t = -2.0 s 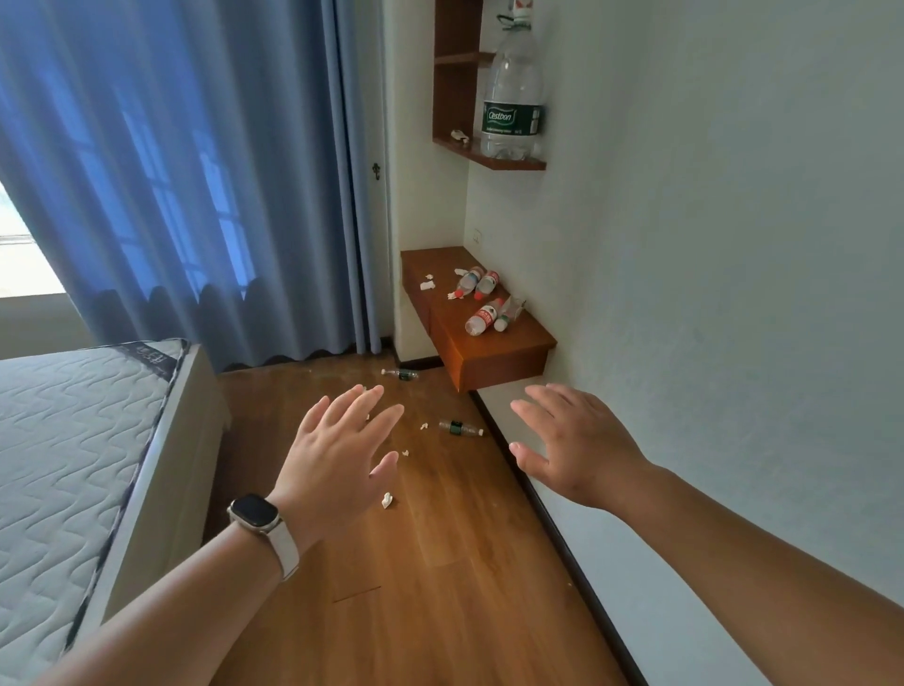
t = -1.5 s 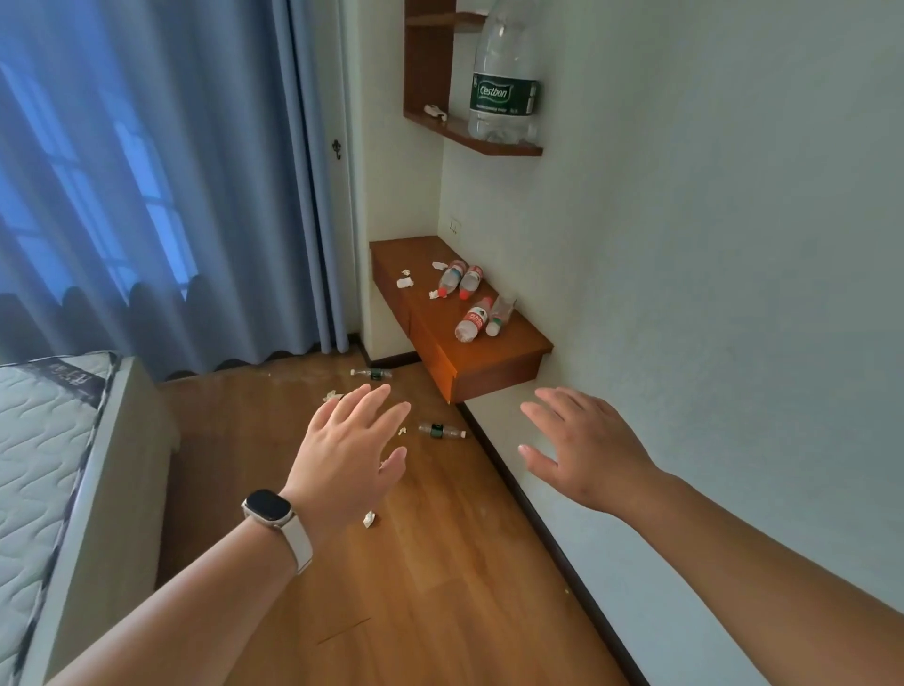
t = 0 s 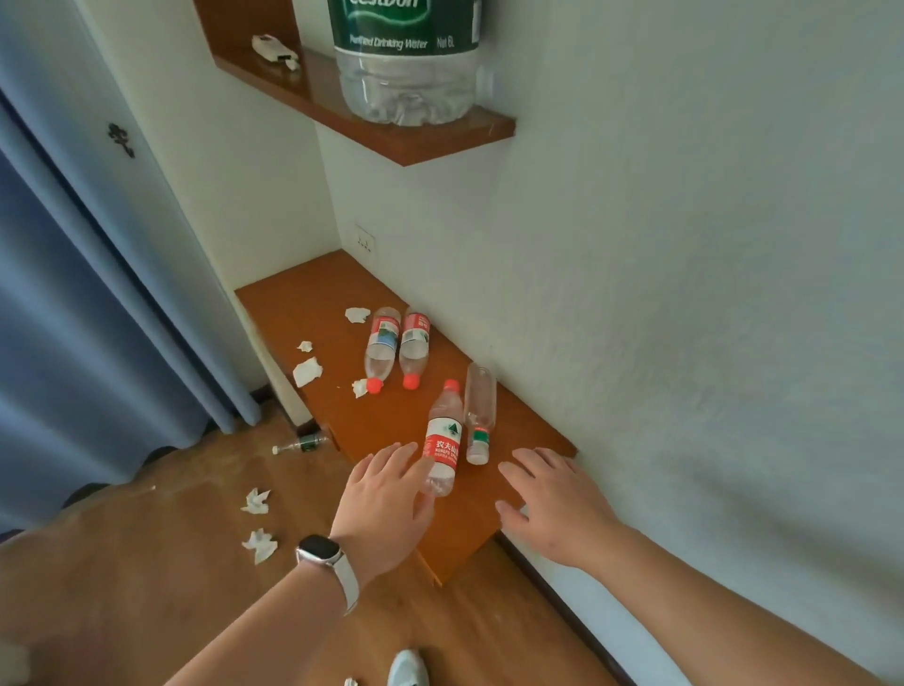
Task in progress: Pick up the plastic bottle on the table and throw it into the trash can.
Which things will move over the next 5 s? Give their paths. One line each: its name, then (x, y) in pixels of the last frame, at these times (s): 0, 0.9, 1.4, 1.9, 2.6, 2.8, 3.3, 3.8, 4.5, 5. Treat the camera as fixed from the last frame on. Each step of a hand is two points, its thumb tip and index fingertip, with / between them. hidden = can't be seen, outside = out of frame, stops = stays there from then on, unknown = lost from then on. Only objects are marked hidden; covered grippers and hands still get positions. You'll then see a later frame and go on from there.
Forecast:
red-capped water bottle with green mountain logo: (444, 436) (444, 432) (442, 427) (434, 404) (464, 393) (492, 408) (670, 585) outside hidden hidden
clear square bottle with white cap: (480, 412) (480, 412) (478, 407) (486, 395) (531, 426) (561, 450) outside hidden hidden hidden
left hand: (438, 485)/(436, 446) (454, 443)/(429, 433) (456, 439)/(429, 427) (449, 417)/(419, 401) (459, 415)/(452, 382) (479, 436)/(480, 398) (649, 637)/(657, 567) outside unknown
right hand: (494, 496)/(500, 458) (476, 423)/(500, 411) (460, 404)/(489, 395) (471, 396)/(489, 380) (517, 421)/(552, 408) (546, 444)/(585, 431) outside unknown

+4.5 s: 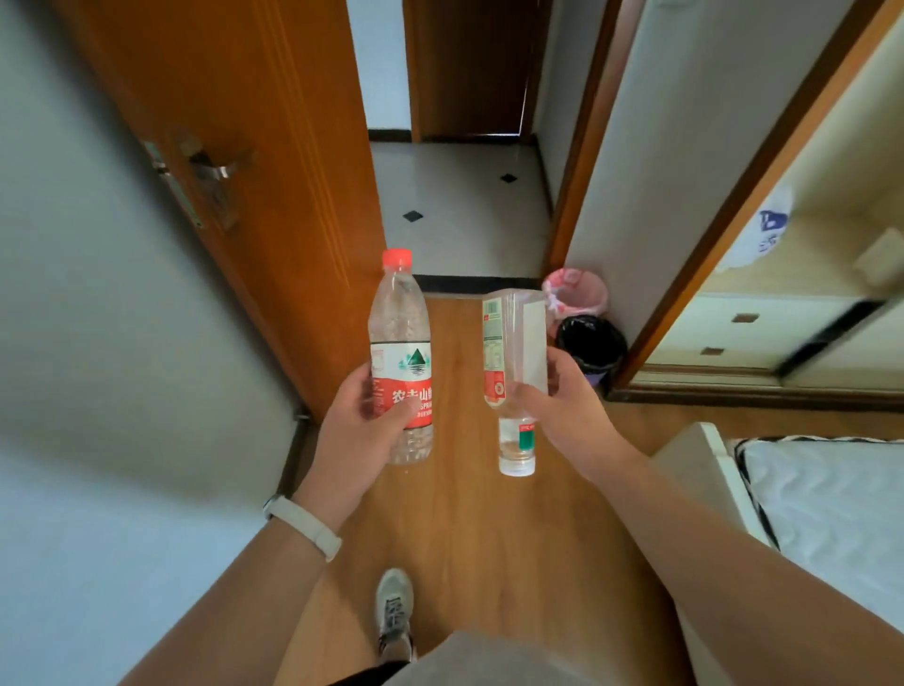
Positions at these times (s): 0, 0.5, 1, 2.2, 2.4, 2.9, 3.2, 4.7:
red-capped water bottle with green mountain logo: (401, 359) (352, 263) (398, 216) (534, 119) (532, 111) (562, 129) (587, 143) (580, 261)
clear square bottle with white cap: (516, 375) (457, 302) (488, 247) (586, 161) (592, 135) (609, 153) (623, 171) (585, 285)
left hand: (422, 395)/(391, 361) (359, 293)/(352, 273) (403, 240)/(395, 226) (530, 137)/(531, 128) (528, 126)/(530, 121) (555, 144)/(557, 138) (580, 157)/(580, 151) (574, 278)/(580, 275)
right hand: (502, 383)/(529, 346) (444, 304)/(480, 284) (475, 246)/(506, 237) (579, 158)/(604, 161) (584, 134)/(607, 137) (602, 151)/(622, 156) (616, 169)/(628, 174) (588, 284)/(599, 291)

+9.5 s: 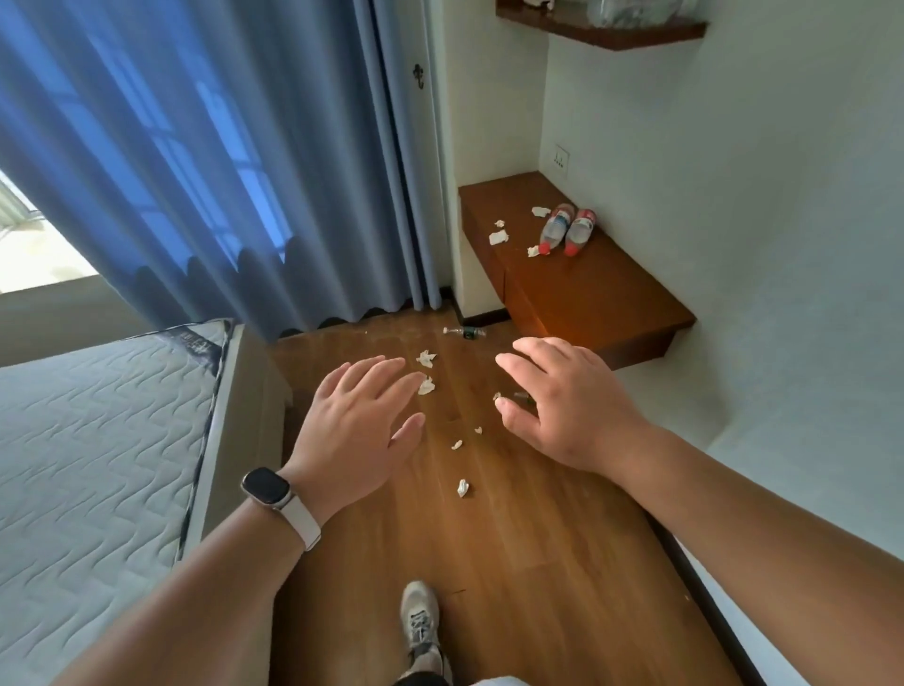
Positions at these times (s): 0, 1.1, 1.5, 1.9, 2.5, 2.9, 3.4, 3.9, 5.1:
red-capped water bottle with blue landscape label: (555, 228) (555, 228) (555, 228) (555, 228) (556, 227) (560, 240) (559, 241) (574, 225) (652, 356)
red-capped water bottle with red and white barcode label: (579, 231) (579, 231) (579, 231) (579, 231) (580, 228) (584, 240) (589, 231) (608, 225) (656, 427)
left hand: (419, 415)/(416, 380) (424, 232)/(429, 223) (479, 210)/(485, 203) (525, 201)/(531, 195) (557, 208)/(556, 205) (562, 216)/(556, 220) (561, 218)/(556, 221) (568, 199)/(572, 202) (622, 327)/(654, 320)
right hand: (502, 397)/(505, 366) (475, 227)/(488, 218) (519, 206)/(529, 200) (563, 200)/(572, 196) (568, 219)/(587, 216) (566, 226)/(597, 226) (571, 218)/(591, 221) (583, 206)/(607, 216) (608, 377)/(642, 430)

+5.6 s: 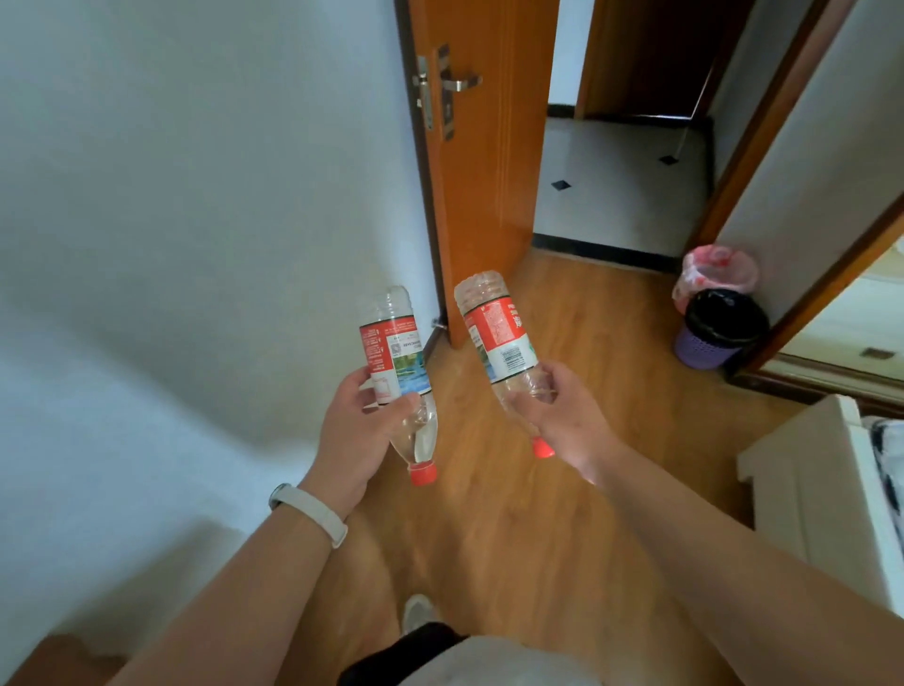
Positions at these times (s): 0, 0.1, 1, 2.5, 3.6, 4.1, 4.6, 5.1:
red-capped water bottle with blue landscape label: (400, 379) (410, 354) (469, 206) (660, 95) (769, 77) (785, 100) (734, 195) (708, 244)
red-capped water bottle with red and white barcode label: (503, 355) (507, 339) (539, 216) (711, 123) (798, 104) (811, 134) (755, 228) (726, 282)
left hand: (418, 396)/(390, 367) (430, 369)/(404, 343) (477, 221)/(473, 207) (662, 105)/(659, 96) (766, 85)/(768, 79) (781, 107)/(785, 102) (735, 196)/(735, 198) (714, 244)/(707, 246)
right hand: (501, 392)/(520, 369) (503, 372)/(524, 353) (529, 232)/(550, 233) (700, 121)/(721, 130) (790, 94)/(807, 101) (807, 114)/(820, 133) (749, 216)/(757, 219) (722, 267)/(733, 282)

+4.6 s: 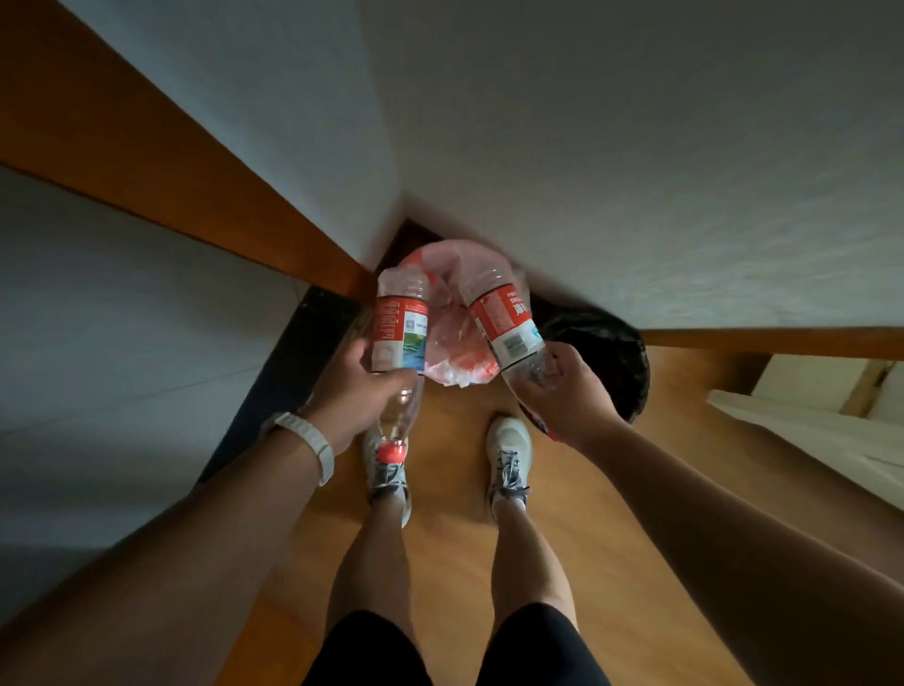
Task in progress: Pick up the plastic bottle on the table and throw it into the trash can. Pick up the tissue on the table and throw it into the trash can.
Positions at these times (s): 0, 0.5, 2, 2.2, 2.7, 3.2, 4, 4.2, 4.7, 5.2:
red-capped water bottle with blue landscape label: (400, 355) (415, 343) (405, 339) hidden hidden hidden hidden hidden hidden hidden
red-capped water bottle with red and white barcode label: (510, 335) (494, 326) (465, 328) (465, 328) (465, 328) (465, 328) hidden hidden hidden hidden
left hand: (422, 372)/(400, 344) (423, 336)/(412, 340) (421, 339)/(421, 288) (400, 361)/(412, 276) unknown
right hand: (514, 380)/(534, 367) (489, 350)/(515, 333) (486, 345)/(503, 304) (504, 369)/(537, 302) unknown

